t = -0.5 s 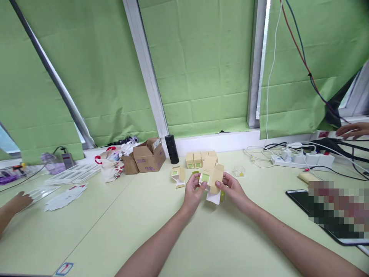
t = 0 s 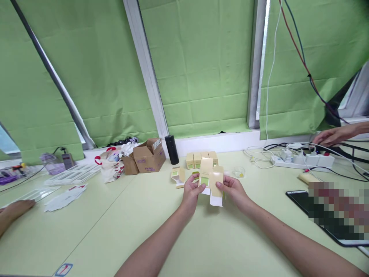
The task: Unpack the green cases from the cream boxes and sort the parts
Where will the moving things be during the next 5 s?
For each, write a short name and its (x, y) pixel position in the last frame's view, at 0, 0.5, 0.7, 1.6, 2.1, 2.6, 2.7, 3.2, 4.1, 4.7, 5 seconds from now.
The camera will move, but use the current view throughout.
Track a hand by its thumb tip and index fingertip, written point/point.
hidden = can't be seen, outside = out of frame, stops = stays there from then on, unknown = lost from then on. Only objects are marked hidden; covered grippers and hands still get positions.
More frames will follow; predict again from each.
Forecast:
cream cardboard box with green label: (211, 178) (211, 177) (212, 176) (219, 184) (188, 163) (183, 171) stops
left hand: (207, 184)/(201, 176) (207, 183)/(204, 177) (206, 183)/(203, 180) (204, 188)/(211, 189) (184, 170)/(182, 171) (180, 173)/(178, 175) (179, 174)/(178, 176) (179, 175)/(176, 170) (178, 176)/(178, 173) stops

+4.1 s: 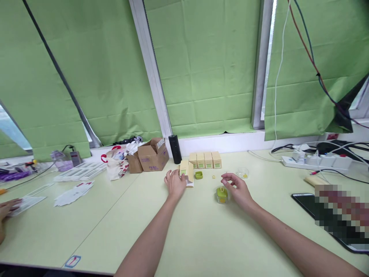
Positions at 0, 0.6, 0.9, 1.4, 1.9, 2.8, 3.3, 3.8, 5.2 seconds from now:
green case cover with loop: (222, 192) (222, 192) (222, 192) (222, 192) (222, 192) (222, 192) (221, 187) (219, 178) (216, 182)
clear plastic case base: (222, 199) (222, 199) (222, 199) (222, 199) (222, 199) (222, 199) (221, 193) (221, 184) (220, 184)
left hand: (182, 175)/(181, 172) (183, 175)/(183, 172) (182, 175)/(181, 172) (187, 177)/(186, 173) (187, 178)/(184, 174) (187, 175)/(183, 173) (196, 176)/(198, 172) (208, 179)/(210, 175) (212, 178)/(211, 179)
right hand: (223, 179)/(222, 178) (223, 179)/(222, 179) (223, 180)/(222, 179) (223, 180)/(222, 179) (223, 180)/(222, 179) (223, 205)/(220, 189) (220, 197)/(219, 187) (226, 175)/(221, 176) (216, 189)/(222, 173)

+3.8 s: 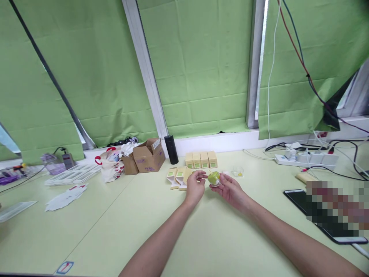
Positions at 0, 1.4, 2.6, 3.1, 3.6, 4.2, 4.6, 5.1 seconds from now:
green case cover with loop: (213, 178) (210, 182) (209, 183) (197, 177) (199, 179) stops
clear plastic case base: (216, 184) (215, 183) (214, 184) (212, 180) (231, 160) (246, 167) stops
left hand: (204, 179)/(206, 175) (208, 178)/(207, 179) (205, 181)/(206, 183) (194, 171)/(194, 177) (197, 173)/(195, 180) stops
right hand: (220, 175)/(216, 176) (211, 189)/(217, 173) (214, 188)/(215, 174) (217, 183)/(214, 178) (234, 165)/(234, 164) (252, 170)/(248, 167) (251, 173)/(248, 171) (251, 170)/(249, 165)

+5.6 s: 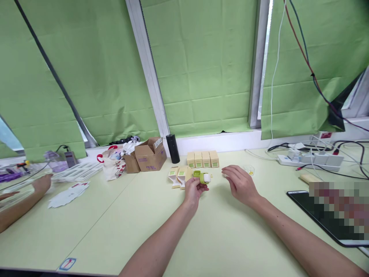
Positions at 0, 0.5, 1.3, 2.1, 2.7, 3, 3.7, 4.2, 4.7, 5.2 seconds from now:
green case cover with loop: (204, 180) (207, 182) (213, 179) (219, 177) (214, 179) (212, 180) stops
small white rounded insert: (209, 180) (211, 182) (218, 178) (224, 177) (219, 178) (217, 181) stops
right hand: (229, 178)/(221, 173) (221, 189)/(208, 182) (221, 182)/(215, 175) (223, 175)/(221, 177) (219, 181)/(219, 175) (218, 184)/(217, 178) (218, 187)/(213, 178) (218, 185)/(211, 180) (218, 186)/(214, 180) (217, 183)/(216, 181)

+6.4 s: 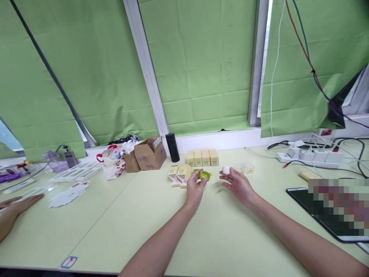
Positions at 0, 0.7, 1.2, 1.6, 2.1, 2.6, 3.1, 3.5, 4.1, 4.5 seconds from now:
small white rounded insert: (226, 170) (225, 170) (226, 170) (226, 170) (219, 165) (219, 171) stops
right hand: (229, 167)/(225, 171) (227, 168)/(227, 169) (225, 173)/(226, 167) (223, 175)/(224, 164) (223, 169)/(216, 162) (224, 174)/(219, 170) (231, 174)/(225, 169) (231, 175)/(224, 167) (225, 173)/(220, 170) (225, 173)/(219, 169)

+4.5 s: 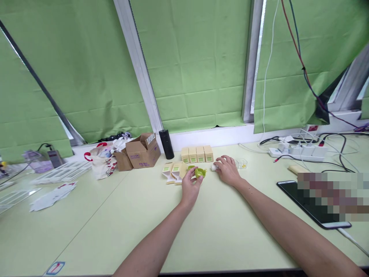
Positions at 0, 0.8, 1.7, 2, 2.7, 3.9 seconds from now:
green case cover with loop: (200, 173) (201, 173) (206, 175) (208, 175) stops
left hand: (204, 175)/(198, 168) (204, 177)/(198, 169) (209, 178)/(203, 174) (207, 176)/(201, 173) (204, 177)/(202, 173) (204, 179)/(205, 180)
right hand: (219, 170)/(213, 165) (205, 185)/(204, 171) (209, 181)/(209, 170) (209, 181)/(210, 170) (208, 181)/(208, 171) (206, 183)/(205, 174)

